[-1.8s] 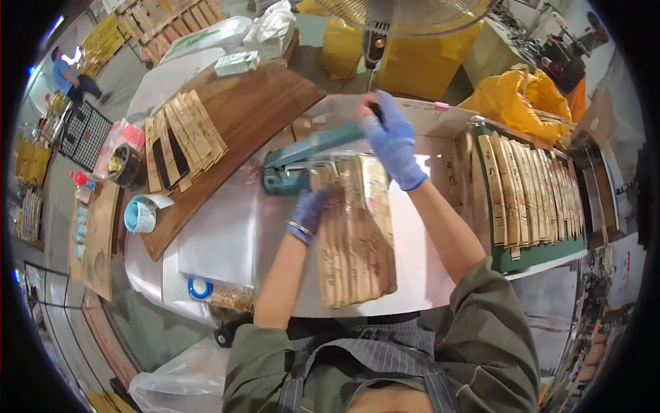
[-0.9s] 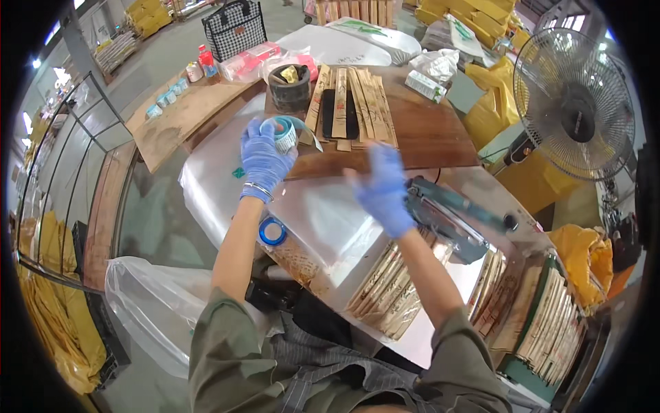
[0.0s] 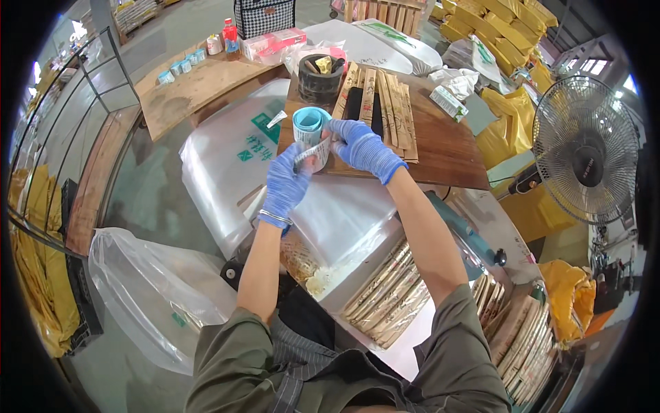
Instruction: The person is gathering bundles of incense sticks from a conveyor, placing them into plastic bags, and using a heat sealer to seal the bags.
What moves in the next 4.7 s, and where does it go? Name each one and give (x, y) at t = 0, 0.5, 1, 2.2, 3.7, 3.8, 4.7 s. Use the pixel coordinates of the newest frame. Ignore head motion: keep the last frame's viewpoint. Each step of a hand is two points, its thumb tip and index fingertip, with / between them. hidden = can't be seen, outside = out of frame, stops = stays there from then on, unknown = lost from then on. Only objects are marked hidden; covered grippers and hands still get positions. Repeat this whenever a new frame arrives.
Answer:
large clear plastic sack: (160, 294) (160, 294) (160, 294) (198, 269) hidden hidden (170, 308)
bundle of paper-wrapped incense sticks: (524, 346) (524, 346) (524, 346) hidden (492, 326) (486, 323) (544, 358)
left hand: (314, 160)/(307, 150) (320, 159)/(315, 154) (323, 161)/(320, 157) (201, 302)/(201, 303) (485, 289)/(479, 276) (490, 281)/(475, 265) (475, 365)/(517, 301)
right hand: (333, 141)/(331, 139) (327, 149)/(320, 151) (333, 155)/(327, 161) (175, 340)/(175, 337) (496, 309)/(502, 313) (495, 296)/(495, 300) (484, 376)/(524, 337)

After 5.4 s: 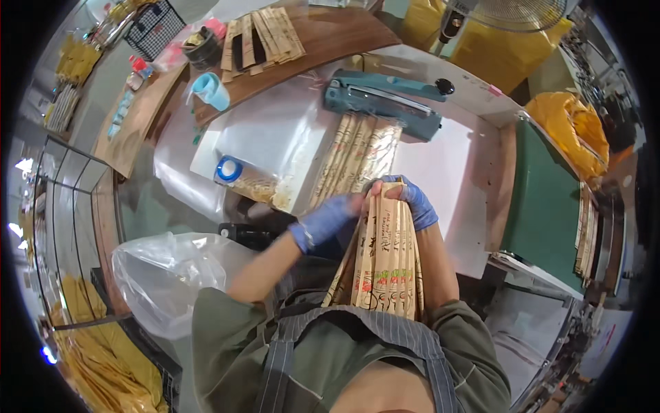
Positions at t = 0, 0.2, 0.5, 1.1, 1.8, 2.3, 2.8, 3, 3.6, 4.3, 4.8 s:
bagged pack of incense sticks: (356, 160) (356, 160) (356, 160) (356, 160) (356, 160) (356, 160) (356, 160) (356, 160) (356, 160) (352, 243) (124, 310)
large clear plastic sack: (170, 279) (170, 279) (170, 279) (170, 279) (170, 279) (170, 279) (170, 279) (170, 279) (170, 279) (170, 279) (212, 293)
bundle of paper-wrapped incense sticks: (384, 253) (371, 253) (359, 248) (369, 247) (404, 259) (448, 179) (445, 169) (438, 188) (361, 161) (349, 214) (124, 294)
small clear plastic bag: (278, 139) (266, 140) (306, 148) (312, 163) (399, 260) (469, 192) (480, 166) (453, 168) (352, 148) (328, 222) (98, 321)
left hand: (364, 209)/(363, 205) (258, 149)/(253, 145) (340, 165)/(336, 157) (300, 180)/(292, 156) (379, 258)/(409, 253) (410, 102)/(424, 89) (446, 181)/(444, 146) (442, 178)/(440, 157) (327, 143)/(321, 136) (337, 269)/(307, 221) (128, 276)/(125, 263)
right hand: (395, 193)/(377, 195) (376, 189)/(363, 191) (340, 178)/(336, 182) (370, 181)/(365, 186) (443, 264)/(423, 252) (504, 195)/(507, 199) (459, 139)/(466, 133) (459, 84)/(461, 85) (444, 104)/(442, 99) (377, 244)/(376, 229) (153, 318)/(132, 280)

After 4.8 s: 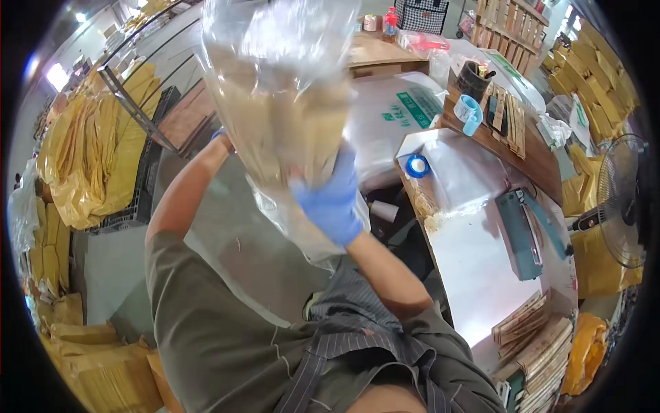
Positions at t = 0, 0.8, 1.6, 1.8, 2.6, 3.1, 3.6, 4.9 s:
bagged pack of incense sticks: (260, 134) (260, 156) hidden hidden hidden hidden hidden hidden
large clear plastic sack: (299, 217) (300, 183) (378, 169) stops
bundle of paper-wrapped incense sticks: (304, 129) (289, 151) hidden hidden hidden hidden hidden hidden
small clear plastic bag: (299, 103) (282, 133) hidden hidden hidden hidden hidden hidden
bundle of paper-wrapped incense sticks: (536, 356) (536, 356) (536, 356) (527, 357) (509, 317) (536, 282) (534, 305) (452, 291)
small clear plastic bag: hidden hidden hidden hidden hidden hidden (540, 211) (483, 196)
left hand: (258, 120)/(266, 109) (255, 103)/(275, 96) (466, 258)/(483, 244) (494, 249)/(497, 230) (528, 302)/(523, 278) (512, 300)/(532, 277) (541, 295)/(545, 288) (483, 224)/(475, 221)
right hand: (293, 178)/(337, 135) (291, 193)/(321, 164) (529, 300)/(542, 295) (543, 393)/(542, 401) (539, 316)/(532, 329) (537, 304)/(548, 295) (516, 323)/(552, 309) (481, 237)/(472, 239)

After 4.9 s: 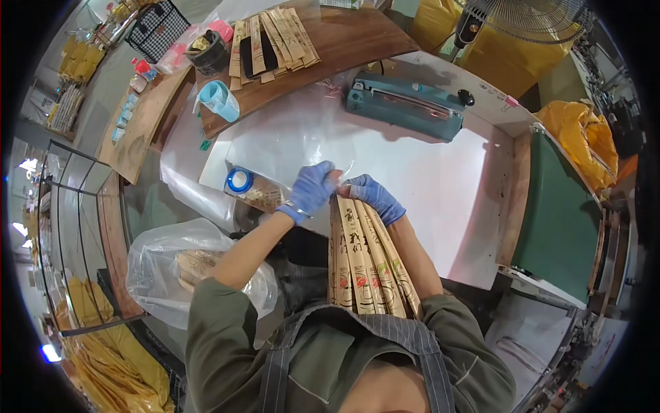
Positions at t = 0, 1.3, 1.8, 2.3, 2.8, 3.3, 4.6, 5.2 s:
bundle of paper-wrapped incense sticks: (366, 258) (372, 274) (386, 212) (394, 192) (416, 184) (445, 190) (391, 169) (386, 180)
small clear plastic bag: (315, 145) (336, 182) (389, 196) (399, 183) (408, 195) (451, 179) (392, 164) (388, 172)
left hand: (336, 172)/(329, 176) (337, 240)/(356, 221) (358, 232)/(392, 222) (366, 237)/(396, 227) (376, 159)/(375, 158) (454, 165)/(451, 149) (242, 159)/(241, 154) (237, 178)/(213, 144)
right hand: (345, 189)/(341, 196) (363, 183)/(353, 179) (398, 226)/(413, 212) (396, 235)/(426, 217) (463, 225)/(465, 214) (467, 179)/(481, 179) (459, 113)/(465, 99) (407, 170)/(421, 155)

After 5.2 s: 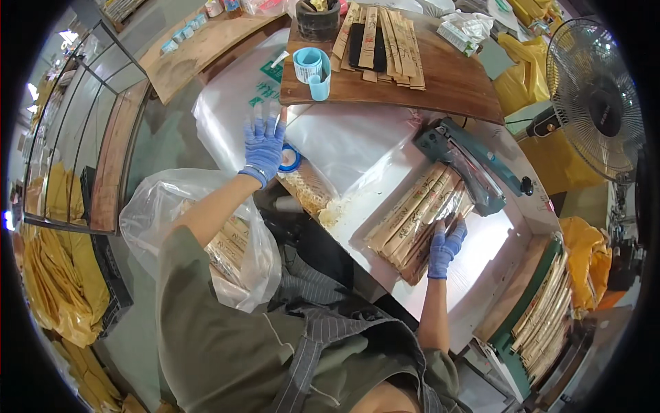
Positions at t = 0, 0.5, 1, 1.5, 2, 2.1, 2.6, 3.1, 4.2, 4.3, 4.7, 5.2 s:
bundle of paper-wrapped incense sticks: (418, 220) (409, 208) (418, 217) stops
small clear plastic bag: (423, 214) (415, 202) (424, 211) stops
bundle of paper-wrapped incense sticks: (542, 315) (542, 315) (542, 315) (542, 315) (542, 310) (536, 303) (535, 292) (488, 271) (561, 302) (561, 301) (505, 321) (424, 321)
small clear plastic bag: (345, 145) (352, 143) (390, 169) (400, 168) (412, 172) (412, 172) (412, 172) (412, 172) (412, 172) (412, 172) (412, 172) (401, 185)
left hand: (284, 150)/(279, 105) (342, 151)/(341, 140) (393, 156)/(388, 147) (377, 185)/(393, 169) (477, 244)/(486, 222) (481, 251)/(489, 228) (507, 235)/(506, 222) (495, 239)/(481, 208) (489, 297)/(533, 211) (489, 297)/(531, 211) (474, 281)/(483, 259) (375, 206)/(386, 190)
right hand: (443, 221)/(461, 214) (423, 221)/(440, 210) (418, 195)/(422, 194) (423, 180)/(454, 169) (558, 324)/(560, 329) (551, 347)/(548, 353) (545, 286)/(549, 291) (498, 255)/(500, 250) (492, 295)/(540, 260) (494, 299)/(543, 263) (491, 277)/(509, 243) (417, 233)/(408, 225)

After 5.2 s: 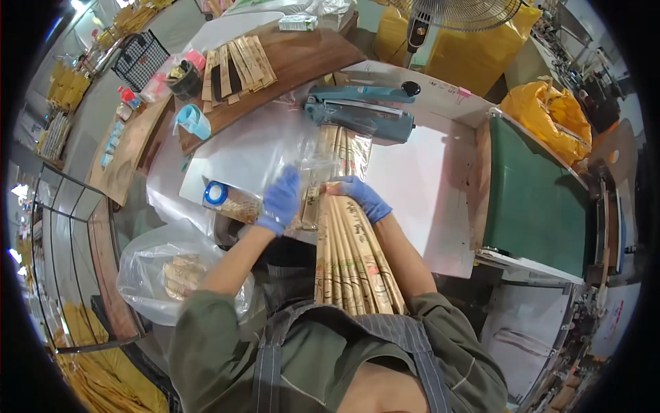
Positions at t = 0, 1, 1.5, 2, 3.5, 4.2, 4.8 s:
teal heat sealer: (361, 112) (361, 112) (361, 112) (367, 108) (339, 122) stops
large clear plastic sack: (173, 277) (173, 277) (173, 277) (173, 277) (214, 285) (179, 289) (193, 292)
bundle of paper-wrapped incense sticks: (338, 163) (338, 163) (338, 163) (338, 163) (176, 306) hidden hidden
small clear plastic bag: (340, 156) (340, 156) (340, 156) (340, 156) (169, 304) hidden hidden
bundle of paper-wrapped incense sticks: (353, 253) (447, 195) (424, 161) (343, 154) (145, 312) hidden hidden
small clear plastic bag: (302, 160) (417, 179) (416, 162) (343, 163) (161, 291) hidden hidden
left hand: (294, 189)/(296, 172) (370, 122)/(381, 117) (416, 178)/(414, 148) (334, 129)/(337, 133) (147, 274)/(147, 253) (112, 260)/(113, 261) (128, 270)/(130, 268)
right hand: (333, 189)/(326, 187) (472, 189)/(478, 182) (432, 103)/(437, 96) (415, 98)/(412, 96) (197, 303)/(181, 261) (193, 333)/(199, 326) (224, 295)/(218, 279)

